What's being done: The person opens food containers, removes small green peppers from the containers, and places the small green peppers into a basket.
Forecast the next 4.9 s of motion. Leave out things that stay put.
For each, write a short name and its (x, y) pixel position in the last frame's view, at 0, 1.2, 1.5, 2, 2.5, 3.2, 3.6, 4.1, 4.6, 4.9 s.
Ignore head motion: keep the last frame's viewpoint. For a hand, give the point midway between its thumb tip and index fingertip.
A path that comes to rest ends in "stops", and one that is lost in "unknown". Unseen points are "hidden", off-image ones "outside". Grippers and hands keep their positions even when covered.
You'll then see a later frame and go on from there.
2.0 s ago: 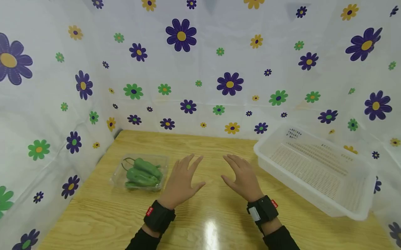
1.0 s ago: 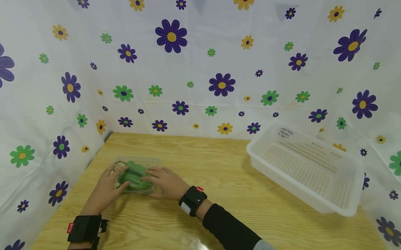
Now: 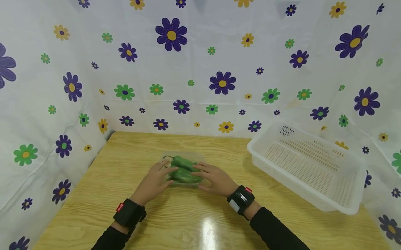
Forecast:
clear plastic clamshell container: (183, 171) (223, 174) stops
long green pepper: (185, 163) (225, 167) stops
thick green pepper: (185, 176) (225, 178) (225, 178) (220, 175) (228, 177) stops
left hand: (171, 172) (204, 179) (202, 179) (194, 182) (193, 184) (192, 182) (190, 179) (189, 179) (195, 178) (197, 180)
right hand: (189, 177) (231, 181) (231, 181) (209, 183) (195, 182) (197, 182) stops

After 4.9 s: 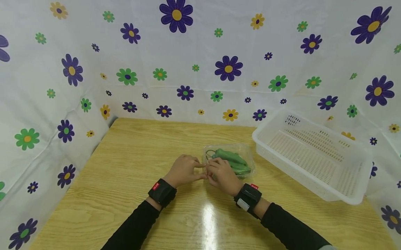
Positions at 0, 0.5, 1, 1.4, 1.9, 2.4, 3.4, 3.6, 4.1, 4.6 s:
thick green pepper: (233, 166) (233, 166) (233, 166) (234, 165) (235, 166) (235, 165) (235, 163) (234, 163) (231, 165) (223, 166)
left hand: (200, 169) (201, 169) (200, 163) (201, 164) (200, 166) (203, 167) (203, 166) (202, 166) (215, 166) (202, 166)
right hand: (201, 172) (203, 173) (202, 174) (204, 174) (205, 173) (205, 172) (206, 170) (211, 169) (237, 166) (230, 170)

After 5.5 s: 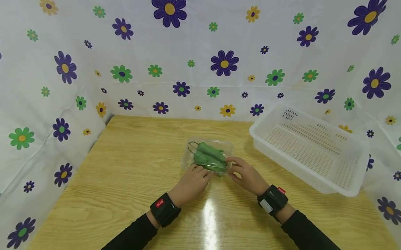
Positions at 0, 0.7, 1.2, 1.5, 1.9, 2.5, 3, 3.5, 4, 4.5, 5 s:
long green pepper: (212, 151) (212, 151) (211, 150) (211, 150) (211, 150) (212, 149) (214, 151) (213, 151) (214, 155) (217, 159) (216, 158)
thick green pepper: (209, 162) (209, 160) (209, 160) (209, 159) (208, 159) (210, 158) (210, 160) (211, 161) (213, 166) (215, 170) (216, 170)
left hand: (205, 174) (208, 170) (207, 170) (206, 170) (205, 171) (209, 169) (206, 170) (195, 167) (195, 176) (196, 179) (187, 159)
right hand: (222, 172) (222, 170) (221, 170) (221, 170) (220, 170) (224, 162) (225, 152) (220, 157) (220, 175) (223, 179) (212, 156)

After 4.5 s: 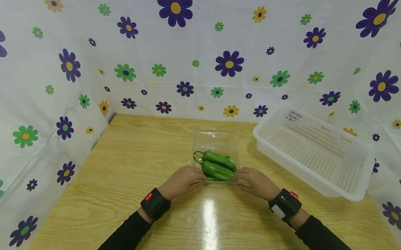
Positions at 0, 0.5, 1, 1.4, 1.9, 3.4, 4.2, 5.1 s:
long green pepper: (220, 160) (219, 159) (219, 159) (218, 159) (219, 159) (238, 141) (286, 117) (289, 139)
left hand: (199, 180) (190, 159) (192, 152) (194, 152) stops
right hand: (226, 180) (215, 157) (209, 156) (209, 156) (210, 156) (230, 140) (276, 119) (277, 138)

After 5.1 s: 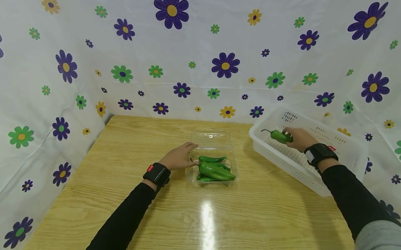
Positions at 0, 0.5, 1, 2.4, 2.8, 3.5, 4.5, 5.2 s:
long green pepper: (284, 139) (284, 144) (283, 147) (283, 151) stops
right hand: (273, 138) (273, 143) (271, 146) (269, 150) (269, 144) (244, 136) (204, 166) (204, 166)

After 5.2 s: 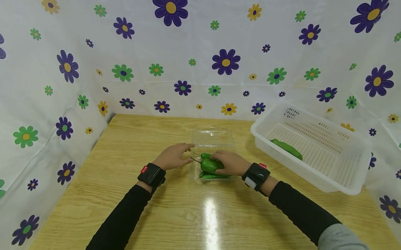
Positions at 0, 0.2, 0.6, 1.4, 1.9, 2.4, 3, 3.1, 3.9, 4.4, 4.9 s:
thick green pepper: (217, 167) (217, 167) (217, 165) (220, 149) (238, 130) (265, 118) (294, 118) (297, 119) (305, 127) (300, 132) (292, 138)
right hand: (205, 163) (205, 163) (206, 160) (210, 147) (226, 129) (252, 118) (279, 116) (282, 117) (290, 125) (286, 130) (278, 135)

